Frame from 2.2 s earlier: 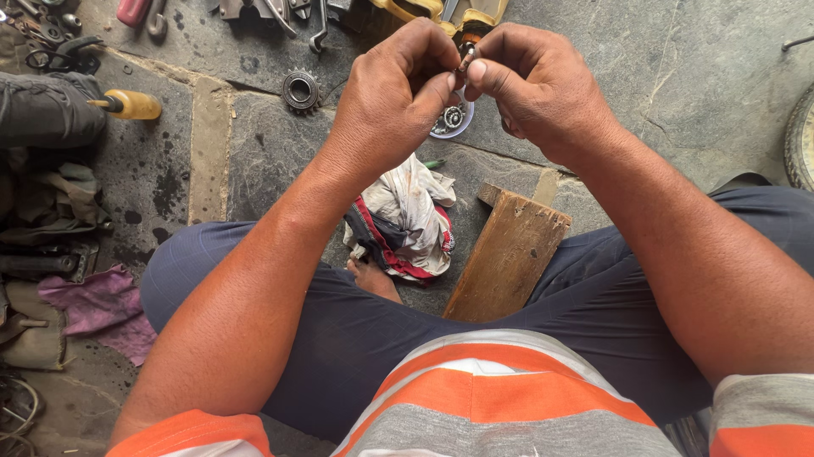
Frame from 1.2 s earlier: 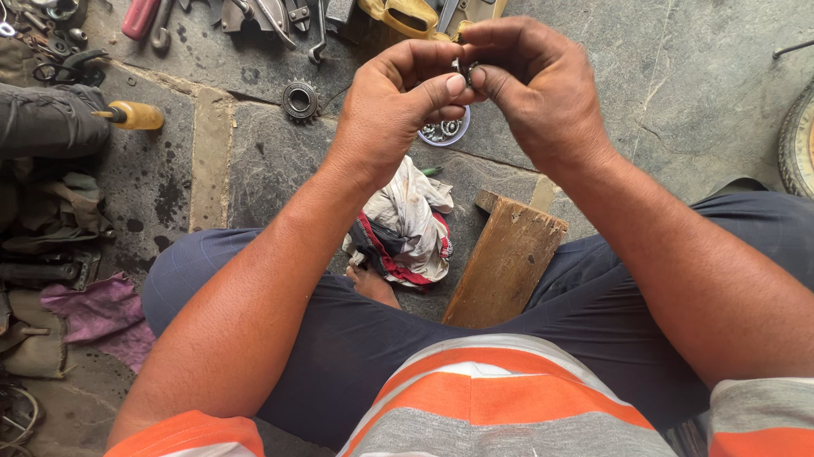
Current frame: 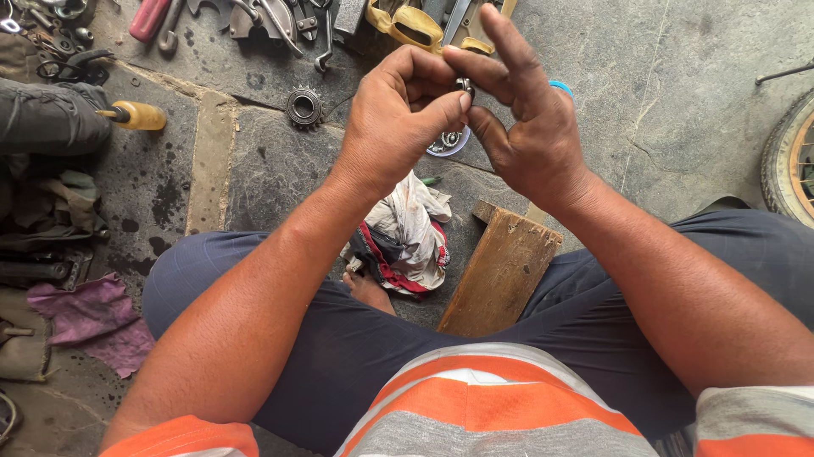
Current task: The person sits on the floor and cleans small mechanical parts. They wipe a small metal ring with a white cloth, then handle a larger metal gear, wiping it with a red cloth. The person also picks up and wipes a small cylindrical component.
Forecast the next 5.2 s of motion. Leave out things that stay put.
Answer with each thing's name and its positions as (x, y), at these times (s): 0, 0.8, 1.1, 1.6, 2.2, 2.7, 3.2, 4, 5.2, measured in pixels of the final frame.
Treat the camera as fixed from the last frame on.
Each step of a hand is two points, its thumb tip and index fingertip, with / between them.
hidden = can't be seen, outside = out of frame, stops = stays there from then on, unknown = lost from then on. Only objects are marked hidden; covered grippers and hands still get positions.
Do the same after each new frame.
small metal bearing ring: (466, 88) (474, 88) (479, 86) (479, 90) (466, 77) (461, 72) (458, 71) (465, 82) hidden
left hand: (467, 95)/(452, 75) (469, 96)/(462, 79) (454, 88)/(462, 52) (478, 115)/(483, 79) (473, 106)/(461, 70) (470, 102)/(455, 68) (466, 98)/(454, 78) (471, 104)/(457, 82) (372, 27)/(366, 19)
right hand: (458, 112)/(494, 21) (460, 112)/(481, 78) (467, 118)/(481, 79) (478, 120)/(476, 92) (550, 28)/(507, 62) (538, 26)/(506, 61) (526, 33)/(499, 63) (505, 52)/(477, 56) (536, 116)/(566, 65)

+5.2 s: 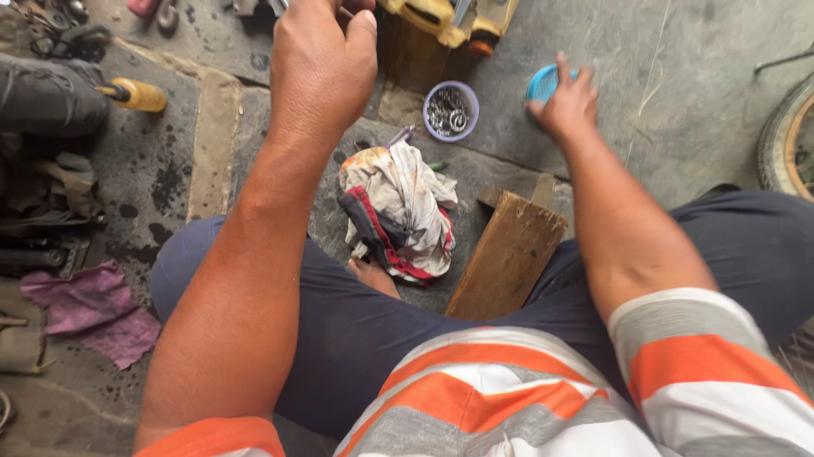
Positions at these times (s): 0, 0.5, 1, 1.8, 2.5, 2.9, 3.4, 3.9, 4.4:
round blue lid: (549, 86) (472, 95) (436, 115) (409, 90) (426, 60) (472, 112) (479, 109) stops
small purple tub of metal parts: (450, 110) (450, 110) (450, 110) (380, 90) (405, 60) (473, 118) stops
white, red and black cloth: (398, 212) (398, 212) (398, 212) (398, 212) (398, 212) (401, 209) (394, 252) (421, 271) (422, 274)
purple-handled screwdriver: (401, 136) (401, 136) (401, 136) (401, 136) (401, 136) (401, 136) (384, 143) (401, 167) (362, 83)
small green-handled tool: (436, 165) (436, 165) (436, 165) (436, 165) (436, 165) (436, 165) (436, 165) (388, 165) hidden
left hand: (368, 19)/(362, 10) outside/(315, 7) outside/(321, 3) outside/(444, 13) (383, 0)/(400, 0) (394, 212)/(404, 191) (447, 308)/(434, 292) (435, 286)/(435, 274) (429, 279)/(431, 270)
right hand: (532, 110)/(561, 59) (462, 129)/(489, 62) (432, 152)/(435, 85) (412, 151)/(402, 47) (422, 94)/outside (465, 141)/(477, 79) (400, 180)/(378, 153) (406, 169)/(407, 161) (353, 89)/(357, 75)

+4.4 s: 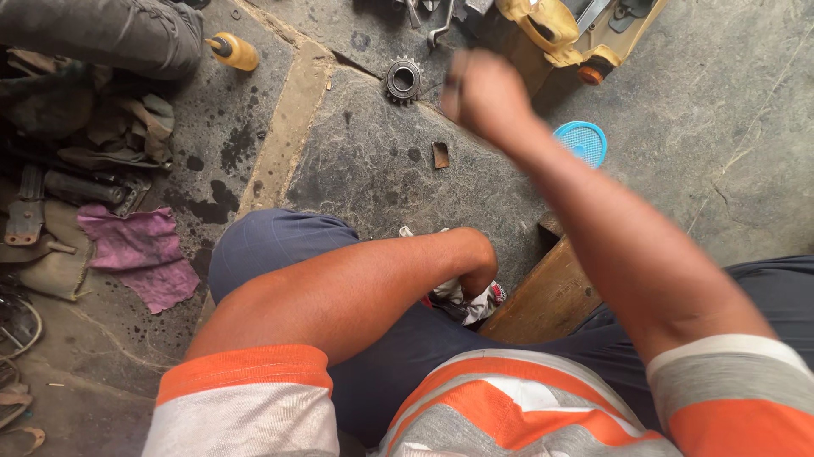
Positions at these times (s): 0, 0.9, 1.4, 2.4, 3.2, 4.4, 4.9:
toothed metal gear: (403, 80) (401, 78) (430, 96) (430, 150) (443, 158) stops
left hand: (463, 298)/(465, 287) (466, 291)/(469, 279) (472, 280)/(474, 278) stops
right hand: (445, 91)/(454, 77) (419, 93)/(408, 66) (446, 99)/(436, 103) (441, 163)/(434, 141) (454, 169)/(446, 151) (448, 169)/(449, 156) (466, 172)/(451, 151)

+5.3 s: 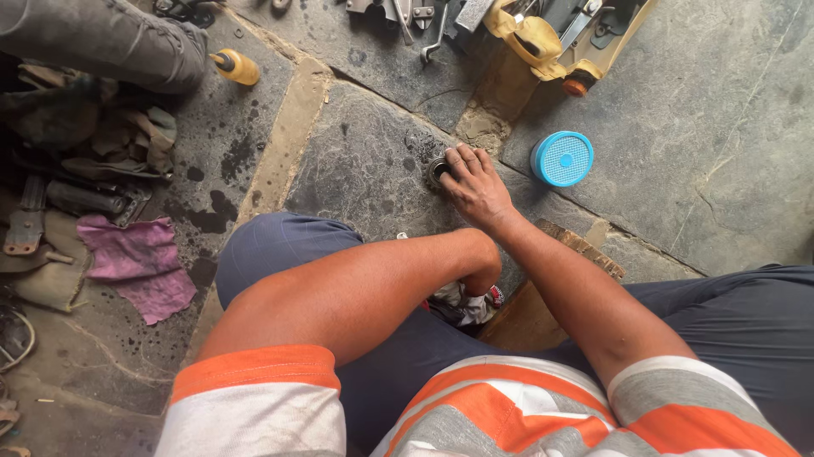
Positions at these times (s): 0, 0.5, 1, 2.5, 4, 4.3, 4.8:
toothed metal gear: (443, 171) (444, 151) (454, 146) (506, 124) (490, 152) (512, 181) (543, 156)
white, red and black cloth: (464, 302) (464, 302) (466, 303) (470, 297) outside outside (591, 311)
left hand: (465, 287)/(464, 284) (464, 287)/(463, 282) (465, 286)/(466, 283) (509, 120)/(506, 109) (489, 167)/(504, 124) (515, 201)/(524, 188) (532, 184)/(546, 143)
right hand: (453, 189)/(448, 175) (459, 173)/(451, 154) (468, 168)/(454, 153) (554, 119)/(527, 113) (688, 173)/(666, 163) (570, 148)/(560, 150) (687, 65)/(632, 90)

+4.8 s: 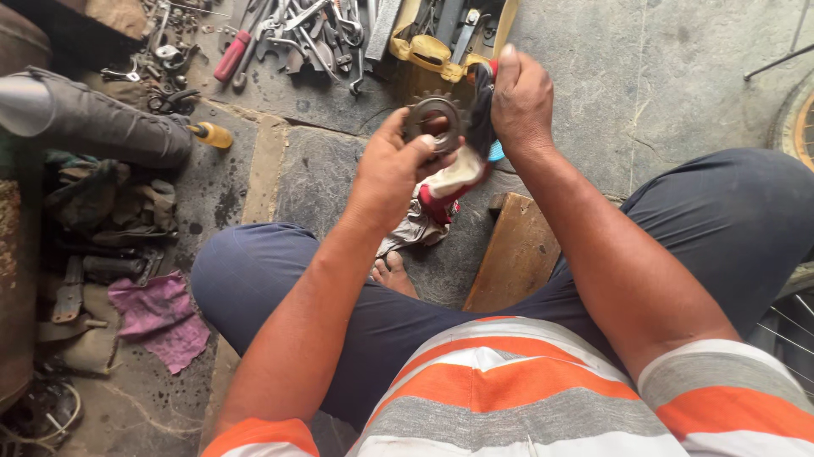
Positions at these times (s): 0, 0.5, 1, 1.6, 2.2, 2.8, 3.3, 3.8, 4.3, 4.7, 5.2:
toothed metal gear: (434, 123) (412, 132) (415, 132) (416, 134) (428, 138) (420, 144) (429, 148) hidden hidden hidden (444, 146)
white, red and black cloth: (452, 175) (422, 164) (427, 165) (454, 166) (431, 172) (473, 177) (460, 185) (423, 196) (419, 207) (426, 205) (433, 203)
left hand: (432, 143)/(434, 115) (417, 131)/(419, 109) (426, 133)/(426, 113) (426, 142)/(424, 119) (422, 144)/(427, 125) (430, 142)/(426, 118) (434, 156)/(443, 140) (447, 153)/(461, 137) (392, 83)/(450, 89) (388, 92)/(454, 98) (403, 98)/(449, 107)
right hand: (507, 43)/(492, 74) (434, 114)/(428, 105) (435, 124)/(425, 106) (497, 51)/(478, 59) (428, 121)/(438, 115) (443, 122)/(448, 108) (441, 127)/(440, 117) (427, 130)/(447, 108) (425, 127)/(432, 77) (429, 103)/(442, 98) (435, 109)/(439, 98)

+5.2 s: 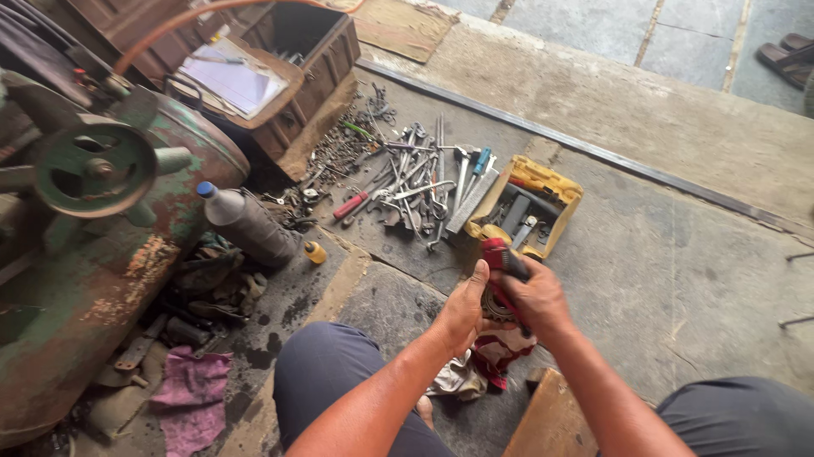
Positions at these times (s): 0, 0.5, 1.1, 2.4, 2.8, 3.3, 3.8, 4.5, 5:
toothed metal gear: (497, 301) (482, 287) (477, 284) hidden (483, 290) (478, 285) (485, 279) (479, 295) (477, 289)
white, red and black cloth: (493, 333) (488, 321) (484, 328) (473, 296) (494, 307) (491, 311) (491, 311) (490, 327) (491, 320)
left hand: (475, 261)/(504, 275) (445, 251)/(493, 269) (446, 253)/(486, 265) (438, 246)/(499, 249) (470, 263)/(486, 280) (480, 287)/(484, 279) (485, 289)/(482, 281) (473, 297)/(476, 291) (474, 286)/(471, 280)
right hand: (494, 274)/(496, 267) (492, 293)/(485, 262) (496, 279)/(488, 259) (468, 289)/(482, 256) (500, 270)/(502, 267) (494, 283)/(493, 277) (500, 281)/(499, 277) (488, 296)/(488, 294) (519, 264)/(524, 287)

